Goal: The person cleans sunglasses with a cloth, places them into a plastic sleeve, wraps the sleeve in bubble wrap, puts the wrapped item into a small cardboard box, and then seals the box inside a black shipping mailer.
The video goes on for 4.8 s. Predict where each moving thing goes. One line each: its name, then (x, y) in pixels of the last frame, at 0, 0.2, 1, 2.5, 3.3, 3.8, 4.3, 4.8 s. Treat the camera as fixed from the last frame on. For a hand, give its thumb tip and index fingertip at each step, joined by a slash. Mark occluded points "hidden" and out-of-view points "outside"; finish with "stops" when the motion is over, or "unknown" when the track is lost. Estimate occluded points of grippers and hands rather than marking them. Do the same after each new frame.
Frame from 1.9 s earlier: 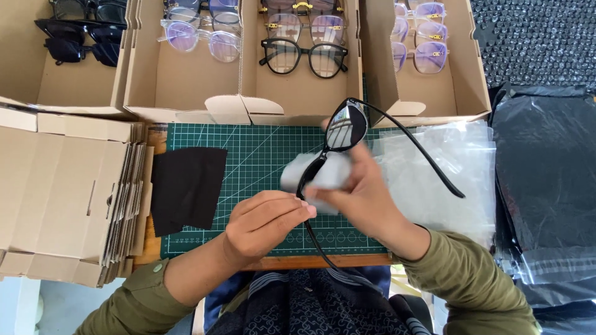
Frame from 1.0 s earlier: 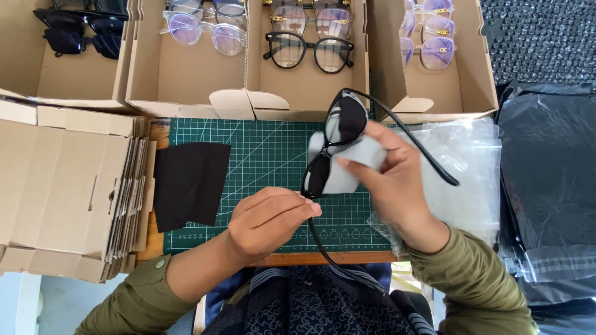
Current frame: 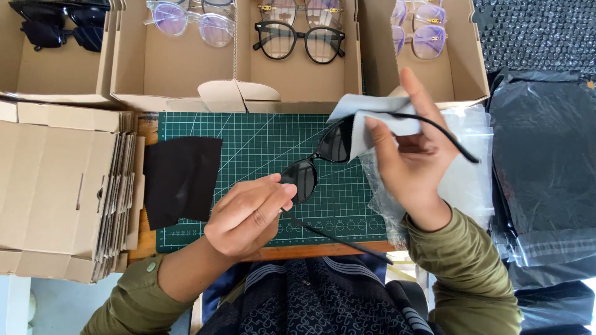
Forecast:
black sunglasses: (317, 156) (319, 160) (324, 163) (320, 163) (311, 160) (327, 164) (319, 160) (319, 164)
light grey cleaning cloth: (372, 119) (433, 118) (408, 121) (363, 120) (375, 115) (316, 205) (316, 209) (321, 212)
left hand: (278, 194)/(289, 192) (284, 191)/(292, 190) (289, 205)/(295, 204) (290, 210)/(286, 203) (282, 203)/(277, 195) (298, 213)/(300, 209) (305, 211)/(303, 199) (302, 218)/(304, 208)
right hand: (373, 118)/(409, 77) (447, 122)/(506, 102) (415, 129)/(451, 112) (361, 124)/(381, 90) (375, 122)/(394, 89) (324, 240)/(328, 213) (328, 216)/(328, 196) (340, 213)/(334, 206)

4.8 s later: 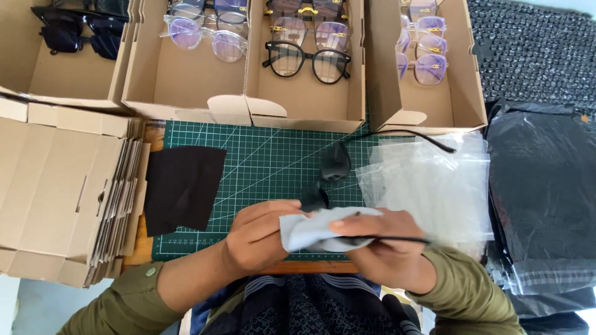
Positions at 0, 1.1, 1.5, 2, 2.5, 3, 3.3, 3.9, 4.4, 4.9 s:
black sunglasses: (324, 181) (358, 242) (347, 194) (349, 190) (349, 194) (349, 194) (346, 191) (345, 203) (349, 198) (348, 196)
light grey cleaning cloth: (324, 229) (400, 194) (372, 178) (388, 177) (391, 181) (394, 178) (386, 177) (360, 201) (346, 213) (335, 210)
left hand: (305, 233)/(307, 224) (297, 240)/(299, 240) (303, 223)/(302, 203) (314, 209)/(301, 190) (313, 208)/(298, 189) (313, 211)/(299, 192) (312, 212)/(298, 191) (310, 220)/(294, 200) (314, 224)/(305, 208) (315, 222)/(308, 210)
right hand: (342, 231)/(338, 224) (439, 167)/(418, 164) (371, 199)/(390, 181) (368, 188)/(428, 132) (374, 192)/(467, 133) (371, 187)/(467, 126) (370, 189)/(463, 126) (340, 209)/(441, 134) (329, 213)/(417, 150) (321, 212)/(415, 149)

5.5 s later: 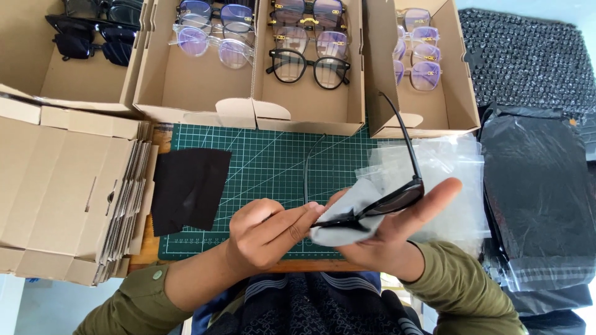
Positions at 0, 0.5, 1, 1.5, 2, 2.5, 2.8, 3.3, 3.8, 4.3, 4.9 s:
black sunglasses: (359, 215) (364, 215) (357, 208) (305, 239) (311, 253) (295, 220) (281, 177) (292, 173) (301, 170) (317, 231) (313, 222)
light grey cleaning cloth: (347, 216) (356, 217) (359, 208) (318, 224) (329, 220) (355, 226) (368, 160) (319, 182) stops
left hand: (313, 217)/(320, 211) (319, 220)/(321, 209) (320, 222)/(315, 208) (255, 241)/(269, 192) (288, 282)/(289, 250) (241, 207)/(243, 202) (230, 190)/(234, 187) (250, 189)/(256, 191) (247, 180)/(255, 177) (259, 218)/(246, 161) (252, 214)/(258, 190)
right hand: (341, 204)/(349, 198) (342, 206)/(350, 231) (347, 198)/(371, 194) (308, 239)/(270, 278) (303, 256)/(305, 249) (326, 251)/(324, 263) (358, 168)/(349, 152) (356, 182)/(353, 159) (373, 187)/(357, 188) (372, 174)/(366, 156) (363, 177)/(353, 156)

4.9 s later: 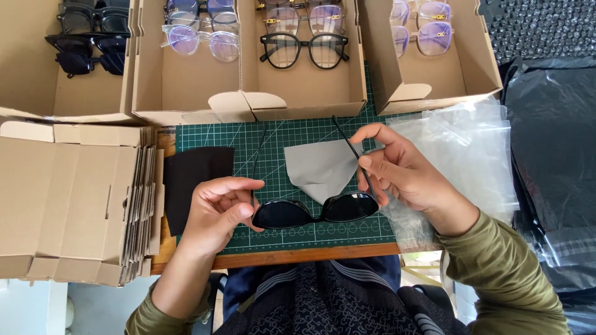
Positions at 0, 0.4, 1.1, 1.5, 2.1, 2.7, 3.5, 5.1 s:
black sunglasses: (317, 212) (314, 216) (308, 192) (307, 214) (329, 221) (388, 203) (495, 183) hidden
clear plastic sleeve: hidden hidden hidden hidden hidden hidden (439, 190) (292, 215)
left hand: (254, 209)/(259, 184) (259, 204)/(254, 174) (263, 194)/(261, 186) (275, 218)/(283, 213) (298, 222)/(306, 219) (355, 245)/(364, 245) (443, 173)/(460, 124) (319, 181)/(328, 173)
right hand: (364, 160)/(353, 140) (372, 161)/(379, 105) (365, 186)/(346, 187) (342, 197)/(318, 191) (345, 212)/(328, 192) (389, 215)/(388, 194) (506, 197)/(525, 185) unknown

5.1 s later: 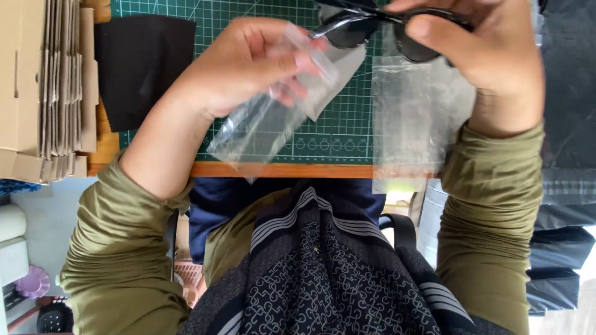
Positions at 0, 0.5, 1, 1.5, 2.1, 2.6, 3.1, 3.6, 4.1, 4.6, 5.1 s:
black sunglasses: hidden (399, 56) (397, 70) (369, 48) (327, 85) (300, 110) (334, 79) (319, 57) (321, 52) (337, 45) (355, 29)
light grey cleaning cloth: (326, 74) (326, 74) (326, 74) (326, 74) (326, 74) (326, 74) (326, 74) (326, 74) (326, 74) (326, 74) (309, 74)
clear plastic sleeve: (270, 107) (268, 127) (274, 120) (287, 111) (300, 123) (294, 107) (339, 68) (314, 44) (310, 38) (330, 36) (342, 9)
left hand: (311, 62)/(323, 56) (311, 95)/(319, 83) (319, 97)/(323, 75) (324, 84)/(330, 56) (332, 101)/(338, 67) (324, 71)/(331, 47) (333, 106)/(332, 31) (324, 84)/(304, 18) (289, 48)/outside (306, 59)/(297, 2) (296, 105)/(304, 80)

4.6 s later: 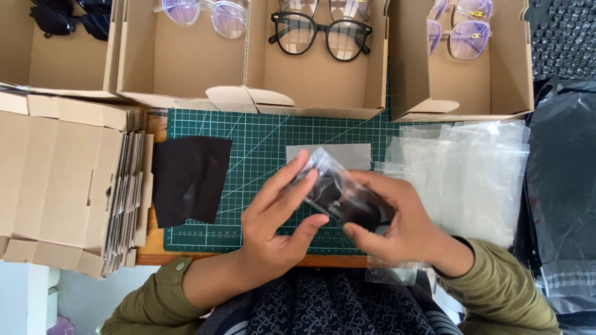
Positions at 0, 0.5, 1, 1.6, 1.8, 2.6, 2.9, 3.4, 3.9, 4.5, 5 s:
black sunglasses: (343, 200) (358, 174) (342, 179) (341, 205) (348, 220) (333, 211) (344, 205) (340, 209) (355, 235) outside (313, 194)
light grey cleaning cloth: (333, 165) (320, 178) (238, 171) (200, 186) stops
clear plastic sleeve: (337, 193) (347, 159) (332, 175) (331, 199) (338, 216) (325, 207) (335, 202) (331, 207) (344, 232) outside (310, 193)
clear plastic sleeve: (396, 226) (396, 226) (396, 226) (396, 226) (396, 226) (440, 195) (436, 190) (436, 190) (436, 190) hidden hidden
black bubble wrap sheet: (564, 39) (564, 39) (564, 39) (564, 39) (564, 39) (564, 39) (564, 39) outside outside (409, 160) (373, 142)
left hand: (319, 216)/(311, 176) (310, 213)/(317, 196) (191, 194)/(200, 190) (279, 248)/(266, 215) (314, 228)/(293, 168) (300, 209)/(299, 189) (312, 205)/(314, 188) (303, 206)/(306, 193) (303, 228)/(308, 213) (261, 295)/(271, 297) (284, 200)/(285, 188)
right hand: (344, 226)/(334, 179) (360, 196)/(365, 156) (345, 200)/(344, 162) (349, 225)/(345, 187) (357, 244)/(346, 204) (457, 227)/(443, 193) (584, 125)/(577, 134) (555, 49)/(556, 54) outside (470, 141)/(562, 36) (364, 210)/(369, 190)

